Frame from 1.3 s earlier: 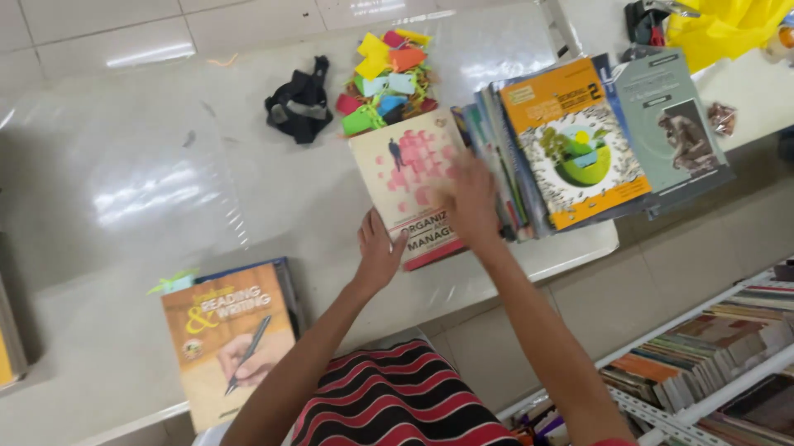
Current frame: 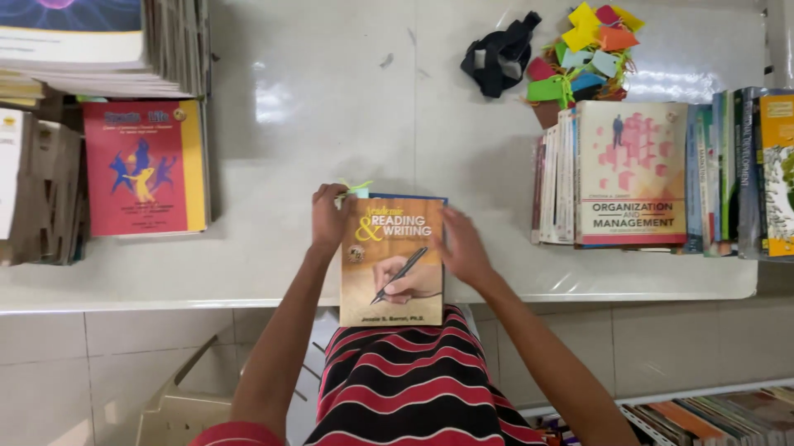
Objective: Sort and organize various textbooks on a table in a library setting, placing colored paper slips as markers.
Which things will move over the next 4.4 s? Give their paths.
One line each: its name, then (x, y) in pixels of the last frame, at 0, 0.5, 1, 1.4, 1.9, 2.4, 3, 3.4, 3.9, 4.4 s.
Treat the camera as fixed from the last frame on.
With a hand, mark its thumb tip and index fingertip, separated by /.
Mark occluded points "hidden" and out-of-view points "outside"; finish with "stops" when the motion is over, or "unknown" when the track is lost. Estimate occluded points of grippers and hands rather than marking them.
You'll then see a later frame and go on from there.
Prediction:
Academic Reading & Writing textbook: (392, 261) (392, 261) (392, 261) (392, 261) (392, 261) (387, 279) (385, 280) (388, 284) (518, 263) (644, 197)
light blue paper tag with green string: (359, 191) (338, 196) (446, 232) (575, 150) (641, 74) hidden hidden hidden hidden hidden
left hand: (353, 199)/(348, 194) (348, 183)/(341, 182) (431, 220)/(428, 219) (541, 177)/(537, 180) (564, 165)/(562, 159) (361, 232)/(327, 209) (374, 279)/(337, 247) (374, 275)/(351, 243) (465, 289)/(454, 259) (591, 219)/(559, 182)
right hand: (434, 237)/(445, 208) (405, 248)/(413, 218) (446, 222)/(446, 219) (548, 155)/(562, 133) (596, 111)/(613, 88) (419, 237)/(427, 196) (421, 262)/(431, 248) (432, 277)/(441, 273) (577, 250)/(594, 237) (641, 199)/(662, 175)

